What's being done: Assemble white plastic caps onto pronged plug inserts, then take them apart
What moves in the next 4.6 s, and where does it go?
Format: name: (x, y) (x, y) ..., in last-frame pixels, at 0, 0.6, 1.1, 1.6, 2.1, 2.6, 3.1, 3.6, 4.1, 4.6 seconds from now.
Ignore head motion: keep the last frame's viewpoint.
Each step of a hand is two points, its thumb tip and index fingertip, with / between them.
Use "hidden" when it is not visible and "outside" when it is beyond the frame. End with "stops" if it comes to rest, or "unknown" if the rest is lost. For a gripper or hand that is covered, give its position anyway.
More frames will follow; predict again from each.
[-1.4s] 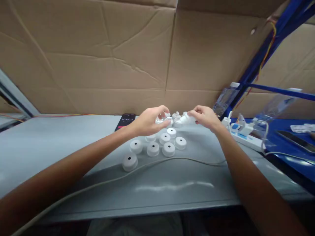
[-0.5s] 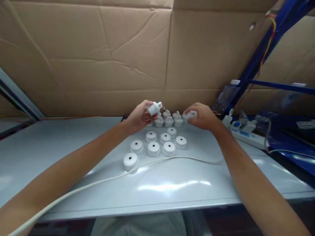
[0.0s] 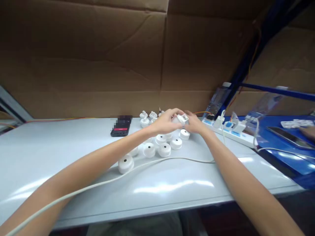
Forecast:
white plastic cap: hidden (195, 121) (193, 108) (183, 102) (176, 131) (179, 127) (179, 127) (179, 127) (170, 131) (159, 135)
white pronged plug insert: (182, 119) (183, 120) (174, 122) stops
white pronged plug insert: hidden (195, 126) (188, 122) (178, 116) (164, 109) (179, 109) (190, 119) (186, 121) hidden hidden
left hand: (182, 126)/(184, 116) (184, 121)/(184, 116) (193, 113)/(193, 108) unknown
right hand: (183, 122)/(180, 113) (190, 121)/(191, 117) (194, 102)/(195, 110) (179, 106)/(180, 101) (176, 134)/(171, 129) (179, 113)/(175, 109) (186, 120)/(188, 118) (182, 122)/(185, 121) (176, 129)/(178, 123) (169, 137)/(167, 130)

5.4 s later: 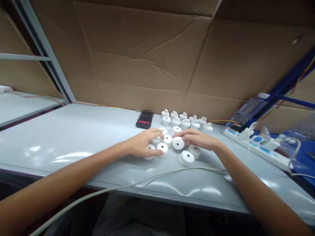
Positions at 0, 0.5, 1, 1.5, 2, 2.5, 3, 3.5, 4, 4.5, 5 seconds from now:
white plastic cap: (162, 149) (161, 150) (164, 158) (168, 158) (160, 139) (160, 138) (159, 137) (160, 139) (160, 139) (161, 138) (161, 137)
white plastic cap: (178, 143) (175, 145) (173, 143) (175, 141) (170, 139) (170, 138) (167, 139) stops
left hand: (163, 154)/(165, 141) (163, 157)/(167, 141) (166, 154)/(165, 142) (169, 167)/(173, 156) (171, 148)/(158, 135) (170, 148)/(167, 133) (170, 147)/(167, 134) (172, 147)/(166, 140) (172, 146)/(168, 141) (169, 145)/(168, 138) (169, 145)/(169, 135)
right hand: (181, 141)/(174, 141) (177, 149)/(171, 142) (175, 146)/(170, 138) (176, 146)/(169, 137) (169, 148)/(169, 136) (169, 147)/(169, 135) (167, 146)/(167, 135) (164, 147)/(161, 135) stops

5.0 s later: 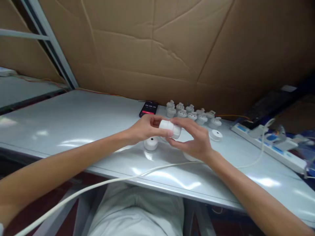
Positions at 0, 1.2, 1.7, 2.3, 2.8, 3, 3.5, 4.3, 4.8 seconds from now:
white plastic cap: (165, 128) (166, 125) (157, 129) (164, 135) (162, 134) (162, 133) (162, 133) (171, 148) (167, 148)
white plastic cap: (176, 131) (178, 129) (168, 127) (172, 137) (172, 138) (173, 136) (171, 137) (186, 134) (185, 130)
left hand: (175, 137)/(175, 127) (179, 135)/(172, 127) (167, 134)/(168, 124) (171, 139)/(175, 131) (167, 137)/(175, 133) (167, 136)/(175, 132) (167, 138)/(175, 131) (169, 160)/(174, 145) (170, 158)/(173, 144)
right hand: (168, 137)/(167, 124) (169, 133)/(172, 121) (170, 137)/(170, 120) (168, 146)/(164, 126) (168, 146)/(163, 129) (169, 146)/(163, 127) (167, 143)/(162, 127) (181, 138)/(181, 131) (185, 134)/(182, 127)

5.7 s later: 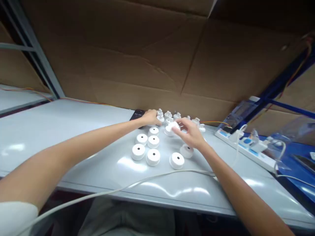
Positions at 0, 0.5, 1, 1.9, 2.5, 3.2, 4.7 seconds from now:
white plastic cap: (174, 127) (161, 128) (157, 129) (162, 136) (160, 132) (160, 131) hidden
white pronged plug insert: (160, 119) (148, 126) (146, 128) (152, 136) (149, 132) (150, 131) hidden
left hand: (161, 125)/(158, 120) (152, 133)/(151, 128) (152, 133)/(152, 130) (151, 142)/(156, 133) (153, 128)/(152, 140) (153, 140)/(158, 127) (164, 116)/(159, 112)
right hand: (172, 128)/(173, 124) (161, 138)/(162, 126) (159, 140)/(158, 131) (162, 129)/(159, 138) (159, 143)/(157, 124) (155, 140)/(161, 125) (168, 139)/(166, 135)

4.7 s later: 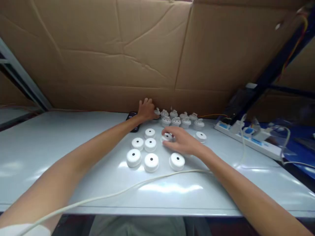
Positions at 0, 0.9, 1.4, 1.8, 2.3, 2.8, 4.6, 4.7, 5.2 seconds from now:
white plastic cap: (150, 145) (150, 145) (150, 145) (150, 145) (150, 145) hidden (175, 120) (173, 118) (154, 136)
white plastic cap: (167, 138) (155, 135) (155, 136) (155, 138) (152, 135) (155, 142) (143, 116) stops
white pronged plug insert: (157, 113) (137, 136) (138, 138) (139, 139) (137, 139) (140, 143) (143, 121) stops
white pronged plug insert: (166, 121) (166, 121) (166, 121) (166, 121) (166, 121) (166, 121) (166, 119) (163, 119) (142, 135)
left hand: (159, 116)/(154, 112) (144, 142)/(146, 135) (144, 145)/(146, 137) (141, 146)/(145, 137) (142, 132)/(144, 140) (144, 152)/(144, 138) (168, 126)/(166, 119) (164, 128)/(164, 118) (147, 144)/(151, 125)
right hand: (165, 141)/(162, 137) (151, 147)/(153, 131) (149, 149)/(153, 133) (149, 141)/(152, 137) (152, 151)/(146, 130) (149, 135)/(152, 147) (177, 116)/(174, 113) (172, 121)/(174, 113) (155, 145)/(150, 133)

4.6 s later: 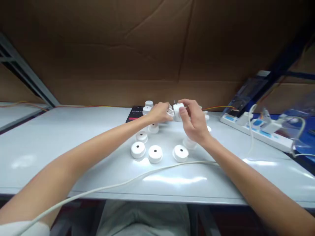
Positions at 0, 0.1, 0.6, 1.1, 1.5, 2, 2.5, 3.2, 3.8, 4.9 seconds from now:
white plastic cap: (181, 153) (181, 153) (181, 153) (181, 153) (181, 153) (181, 153) (181, 153) (181, 153) (181, 153) (176, 139)
white plastic cap: (179, 111) (176, 110) (157, 128) (157, 129) (158, 130) (157, 127) (158, 131) (157, 134) (157, 121) hidden
white pronged plug insert: (170, 112) (166, 111) (146, 127) (143, 129) (144, 131) (143, 130) (146, 131) (145, 135) (151, 121) hidden
left hand: (171, 119)/(170, 112) (167, 120)/(168, 111) (151, 135)/(155, 117) (152, 137)/(152, 122) (150, 140)/(149, 128) (153, 132)/(147, 130) (154, 140)/(147, 128) (150, 140)/(150, 137) (167, 126)/(160, 122) (171, 111)/(165, 105)
right hand: (181, 108)/(178, 105) (176, 113)/(177, 105) (158, 137)/(154, 125) (158, 140)/(155, 125) (156, 134)/(156, 127) (157, 132)/(159, 121) (161, 121)/(160, 139) (154, 132)/(165, 143) (163, 120)/(167, 125) (175, 146)/(166, 135)

